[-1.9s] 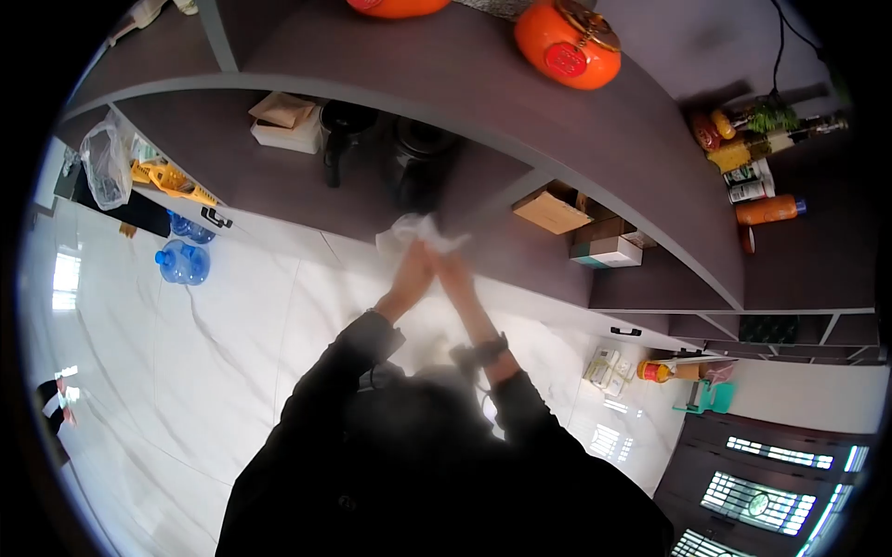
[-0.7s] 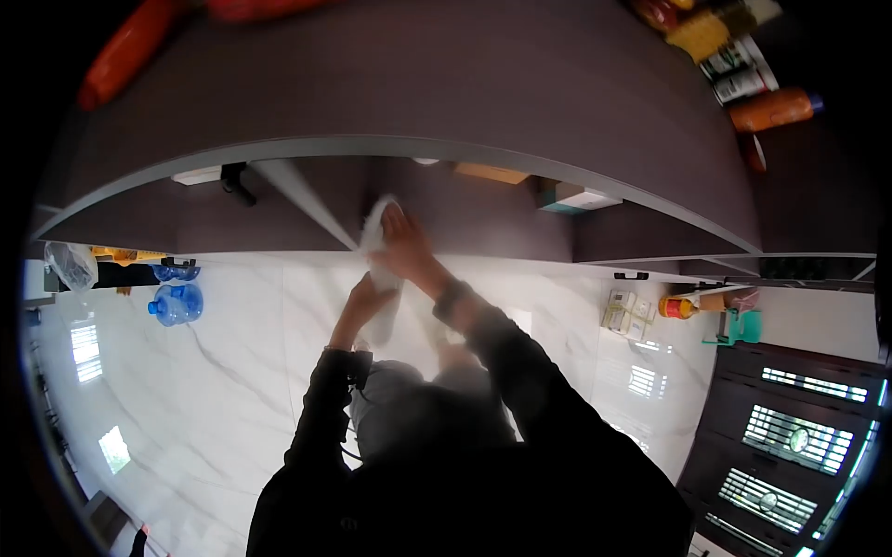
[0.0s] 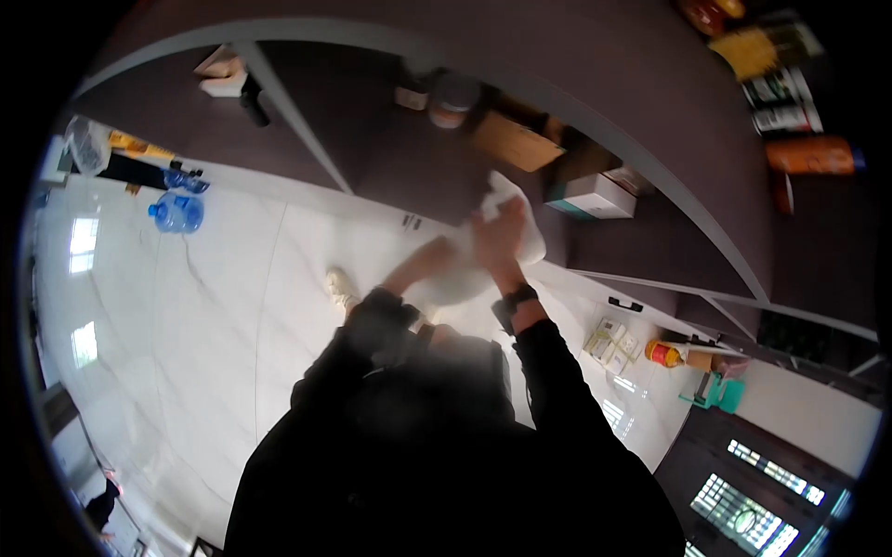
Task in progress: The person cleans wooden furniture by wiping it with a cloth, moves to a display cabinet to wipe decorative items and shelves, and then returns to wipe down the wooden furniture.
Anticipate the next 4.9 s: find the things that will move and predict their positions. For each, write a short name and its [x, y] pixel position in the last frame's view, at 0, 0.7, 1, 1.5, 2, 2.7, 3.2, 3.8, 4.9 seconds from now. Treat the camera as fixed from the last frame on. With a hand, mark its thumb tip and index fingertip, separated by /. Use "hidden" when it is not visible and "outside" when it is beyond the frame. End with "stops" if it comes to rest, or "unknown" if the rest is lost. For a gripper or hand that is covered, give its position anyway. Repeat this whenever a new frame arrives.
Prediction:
white cloth: [485, 251] [447, 221] [514, 255] [352, 221] [254, 181] [225, 169] [290, 173] [198, 191] [406, 468]
left hand: [455, 258]/[449, 254] [395, 244]/[386, 233] [473, 293]/[467, 292] [304, 226]/[305, 218] [253, 158]/[241, 138] [214, 170]/[211, 159] [287, 176]/[291, 153] [179, 169]/[175, 165] [424, 518]/[433, 531]
right hand: [475, 212]/[514, 196] [458, 231]/[479, 190] [527, 259]/[552, 228] [385, 233]/[375, 214] [269, 197]/[259, 166] [235, 168]/[228, 148] [287, 170]/[306, 150] [213, 208]/[213, 194] [374, 476]/[393, 477]

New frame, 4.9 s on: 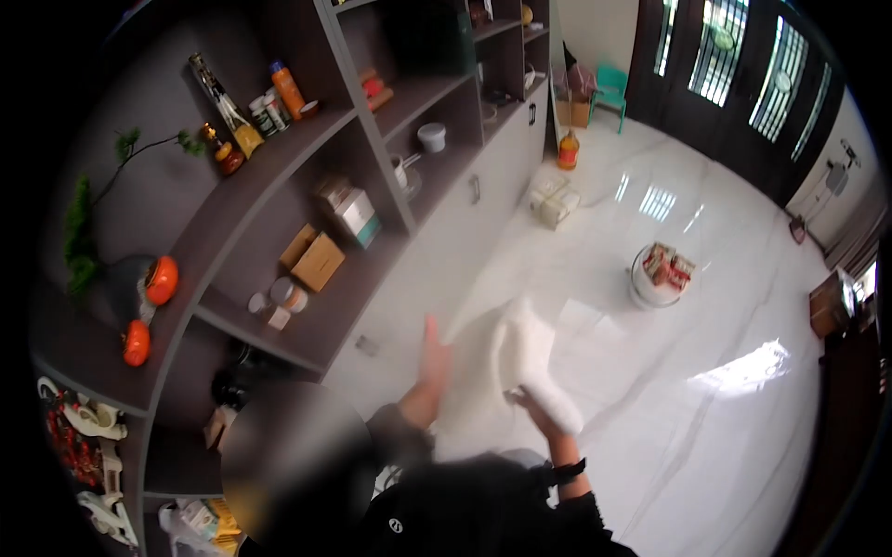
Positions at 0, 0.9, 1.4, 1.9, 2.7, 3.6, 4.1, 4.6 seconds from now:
white cloth: [509, 365] [494, 203] [441, 113] [394, 144] [415, 121] [392, 199] [484, 275] [347, 227]
left hand: [436, 314]/[496, 322] [434, 207]/[435, 207] [439, 144]/[439, 147] [375, 172]/[366, 177] [405, 142]/[388, 147] [418, 214]/[409, 218] [490, 305]/[484, 311] [365, 293]/[352, 295]
right hand: [515, 399]/[521, 382] [550, 172]/[547, 185] [434, 97]/[424, 82] [393, 136]/[382, 120] [433, 101]/[421, 92] [406, 190]/[391, 183] [470, 245]/[474, 248] [372, 193]/[357, 189]

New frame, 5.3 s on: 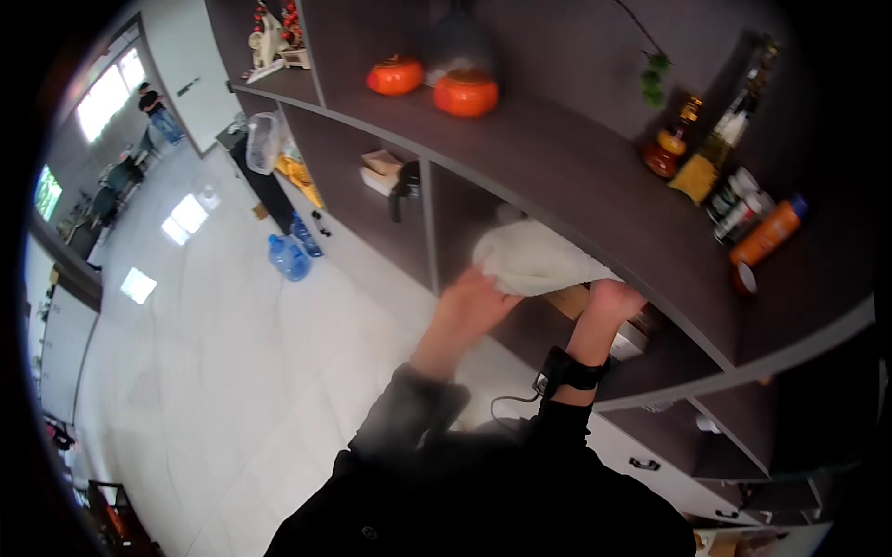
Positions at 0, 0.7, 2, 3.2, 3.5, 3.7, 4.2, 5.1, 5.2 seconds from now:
white cloth: [537, 259] [405, 175] [427, 229] [532, 389] [477, 343] [435, 317] [431, 325] [524, 326] [531, 321]
left hand: [486, 276]/[504, 243] [372, 164]/[382, 143] [419, 228]/[427, 219] [488, 387]/[502, 385] [434, 342]/[449, 336] [399, 323]/[408, 317] [405, 327]/[413, 323] [522, 316]/[515, 311] [523, 323]/[524, 316]
right hand: [657, 265]/[646, 234] [487, 167]/[479, 162] [458, 188]/[458, 190] [567, 376]/[577, 375] [511, 328]/[522, 319] [469, 293]/[477, 285] [461, 318]/[465, 312] [556, 329]/[570, 327] [563, 322]/[577, 322]

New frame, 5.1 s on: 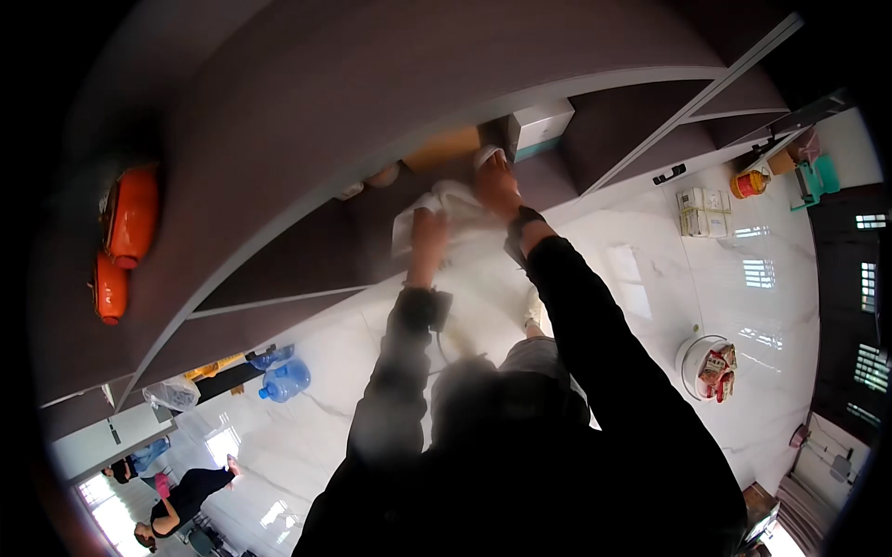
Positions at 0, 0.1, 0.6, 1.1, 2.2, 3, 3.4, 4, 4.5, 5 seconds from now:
white cloth: [454, 213] [453, 202] [459, 239] [415, 245] [514, 217] [329, 327] [430, 268] [580, 206] [396, 475] outside
left hand: [442, 213]/[431, 215] [450, 213]/[442, 207] [443, 252]/[439, 245] [406, 260]/[404, 253] [504, 230]/[504, 226] [313, 341]/[314, 331] [444, 251]/[437, 244] [532, 225]/[526, 214] [427, 471]/[418, 467] outside
right hand: [479, 179]/[486, 161] [475, 167]/[484, 150] [484, 214]/[490, 192] [419, 205]/[424, 192] [536, 217]/[547, 204] [328, 327]/[334, 320] [482, 257]/[480, 249] [598, 192]/[589, 187] [370, 464]/[374, 460] outside

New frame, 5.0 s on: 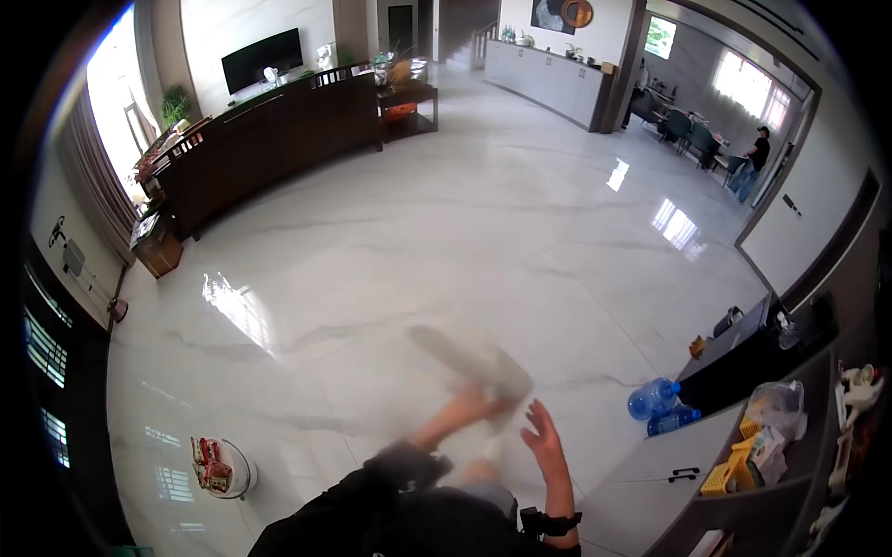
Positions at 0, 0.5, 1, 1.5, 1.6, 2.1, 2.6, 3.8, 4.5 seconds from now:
white cloth: [474, 365] [606, 263] [493, 161] [520, 117] [524, 110] [498, 86] [477, 75] [362, 65] [311, 64]
left hand: [513, 404]/[504, 376] [596, 272]/[587, 262] [482, 156]/[482, 159] [496, 99]/[499, 102] [499, 96]/[505, 99] [475, 80]/[476, 83] [466, 65]/[465, 68] [354, 69]/[352, 70] [305, 67]/[304, 67]
right hand: [524, 430]/[536, 408] [610, 286]/[600, 302] [517, 158]/[530, 175] [568, 125]/[552, 125] [567, 117]/[549, 119] [519, 85]/[516, 89] [500, 78]/[501, 79] [371, 56]/[370, 58] [314, 66]/[315, 60]

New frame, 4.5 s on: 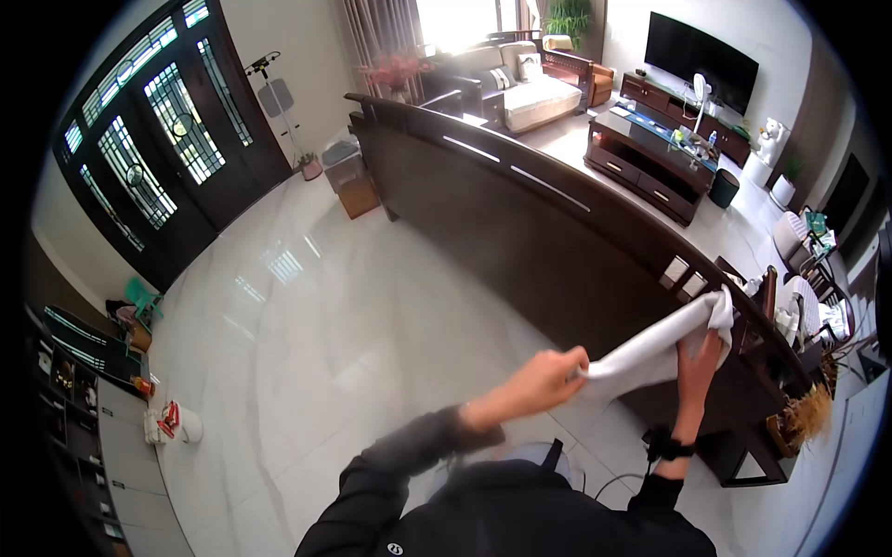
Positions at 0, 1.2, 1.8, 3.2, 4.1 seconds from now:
white cloth: [658, 345] [512, 149] [401, 111] [360, 91] [364, 105]
left hand: [585, 374]/[585, 363] [481, 152]/[480, 163] [383, 127]/[384, 134] [350, 119]/[351, 125] [367, 103]/[371, 100]
right hand: [679, 337]/[714, 314] [531, 146]/[543, 136] [402, 100]/[407, 94] [349, 89]/[351, 82] [365, 100]/[372, 100]

